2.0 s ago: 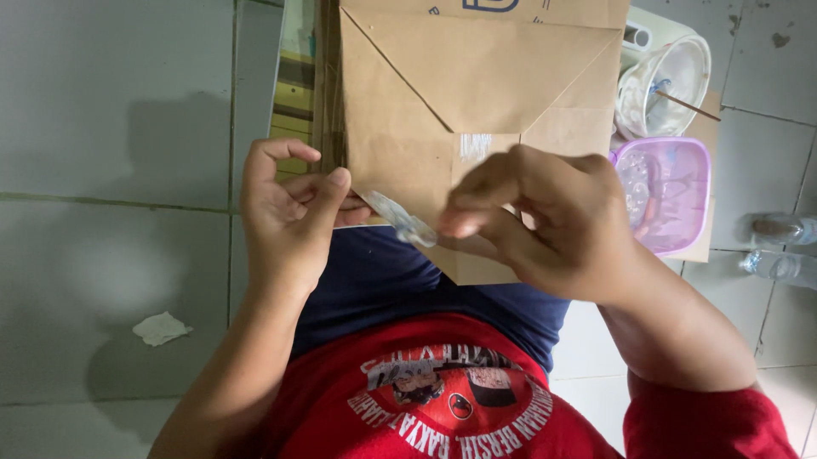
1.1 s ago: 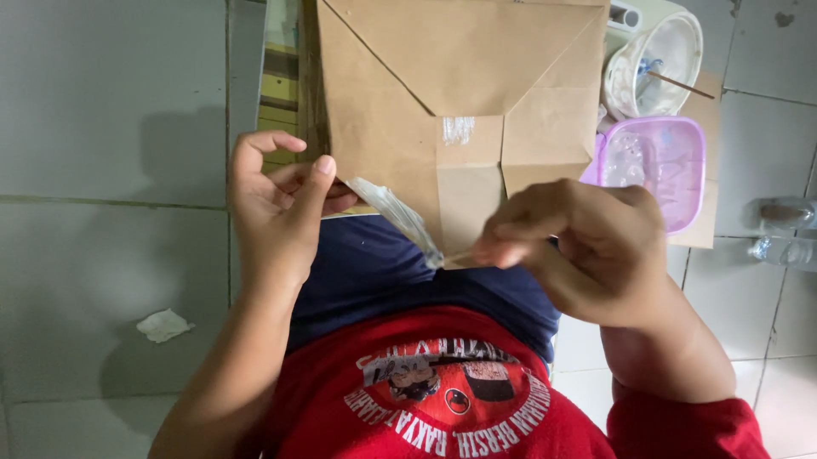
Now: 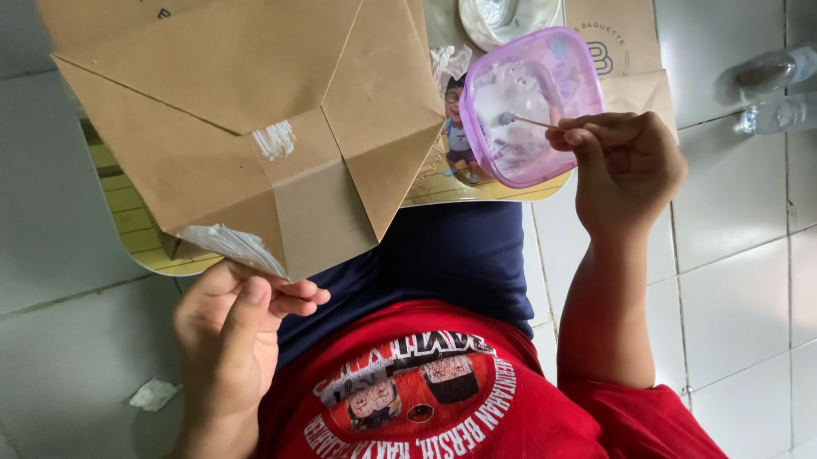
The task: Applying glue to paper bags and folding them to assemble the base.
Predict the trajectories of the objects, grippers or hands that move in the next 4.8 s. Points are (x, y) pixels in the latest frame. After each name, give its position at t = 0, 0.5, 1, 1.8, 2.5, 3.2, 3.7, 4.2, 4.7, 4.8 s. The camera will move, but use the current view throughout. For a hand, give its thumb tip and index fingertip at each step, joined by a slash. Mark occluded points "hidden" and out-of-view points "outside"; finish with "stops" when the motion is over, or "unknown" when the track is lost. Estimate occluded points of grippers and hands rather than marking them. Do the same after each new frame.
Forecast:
thin wooden glue applicator stick: (562, 129) (583, 144) (375, 259) (410, 245) (395, 240) (593, 109) (561, 113) (560, 135) (476, 178) (475, 175)
left hand: (260, 284)/(291, 283) (286, 277)/(292, 281) (297, 279)/(305, 280) (307, 271)/(319, 273) (309, 272)/(319, 274) (305, 276)/(311, 276) (284, 295)/(261, 322) (298, 289)/(287, 304) (312, 279)/(321, 287) (312, 279)/(320, 285)
right hand: (572, 128)/(590, 146) (683, 131)/(677, 140) (322, 289)/(338, 294) (339, 264)/(376, 261) (357, 246)/(394, 240) (633, 85)/(647, 116) (570, 93)/(605, 126) (635, 85)/(636, 123) (510, 179)/(515, 180) (500, 179)/(546, 190)

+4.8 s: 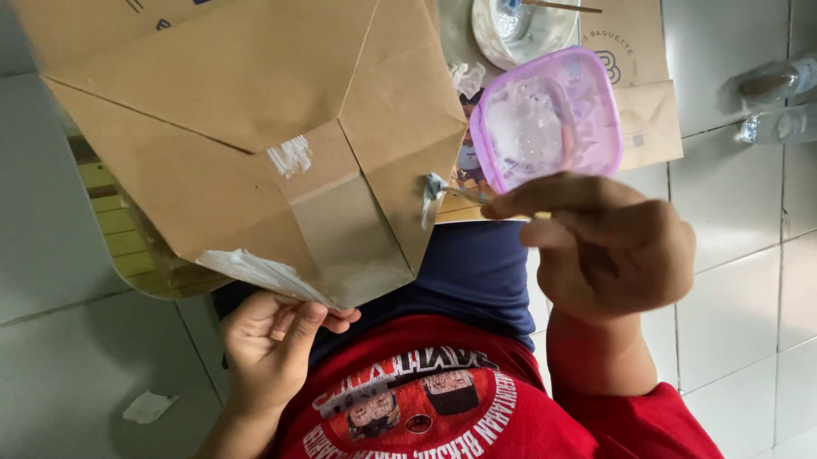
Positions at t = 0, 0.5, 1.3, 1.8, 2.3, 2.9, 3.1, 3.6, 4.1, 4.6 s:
brown Paris Baguette paper bag: (262, 117) (257, 114) (253, 111) (255, 114) (256, 111) (256, 89) (241, 91) (216, 75) (214, 78) (211, 70)
thin wooden glue applicator stick: (489, 201) (503, 181) (453, 242) (502, 149) (601, 135) (590, 158) stops
left hand: (319, 306)/(327, 310) (318, 309)/(326, 311) (312, 305)/(321, 304) (308, 308)/(315, 313) (278, 316)/(288, 306) (224, 264)/(200, 231) (208, 238)/(213, 220) (173, 248)/(175, 224) (171, 243)/(181, 234) (215, 215)/(197, 150)
right hand: (527, 226)/(573, 237) (549, 169)/(547, 215) (489, 235)/(481, 272) (541, 148)/(590, 183) (681, 112)/(682, 153) (625, 162)/(620, 181) (376, 233)/(335, 198) (255, 205)/(178, 183) (255, 185)/(181, 113) (270, 224)/(271, 129)

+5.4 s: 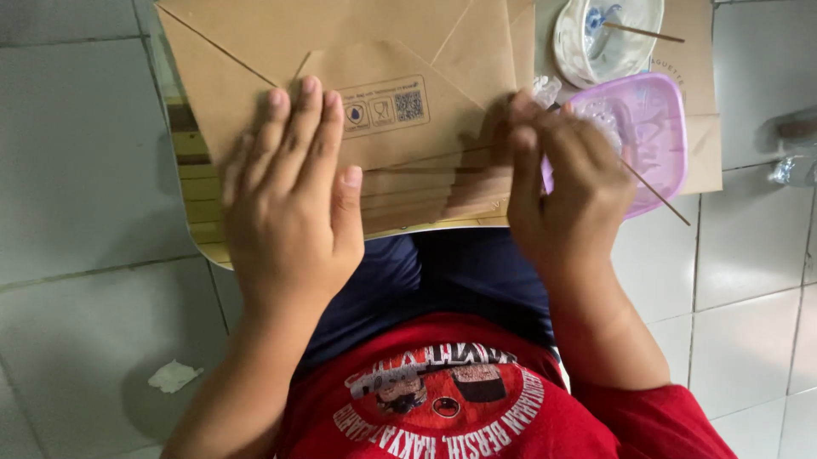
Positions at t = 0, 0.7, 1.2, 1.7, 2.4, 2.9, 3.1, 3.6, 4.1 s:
brown Paris Baguette paper bag: (338, 64) (337, 59) (593, 62) (772, 132) (653, 86) (667, 88) (679, 87) stops
brown Paris Baguette paper bag: hidden (487, 66) (487, 66) (487, 66) (487, 66) (487, 66) (487, 66) outside outside
left hand: (354, 167)/(335, 99) (190, 117)/(115, 52) (526, 113)/(538, 33) outside (607, 220)/(610, 161) (621, 252)/(632, 185) (636, 314)/(634, 315) (359, 127)/(363, 122) (334, 95)/(337, 105)
right hand: (528, 126)/(515, 113) (514, 59)/outside (812, 115)/outside outside (697, 162)/(698, 143) (709, 157)/(729, 138) (816, 151)/outside (533, 86)/outside (427, 77)/(457, 2)

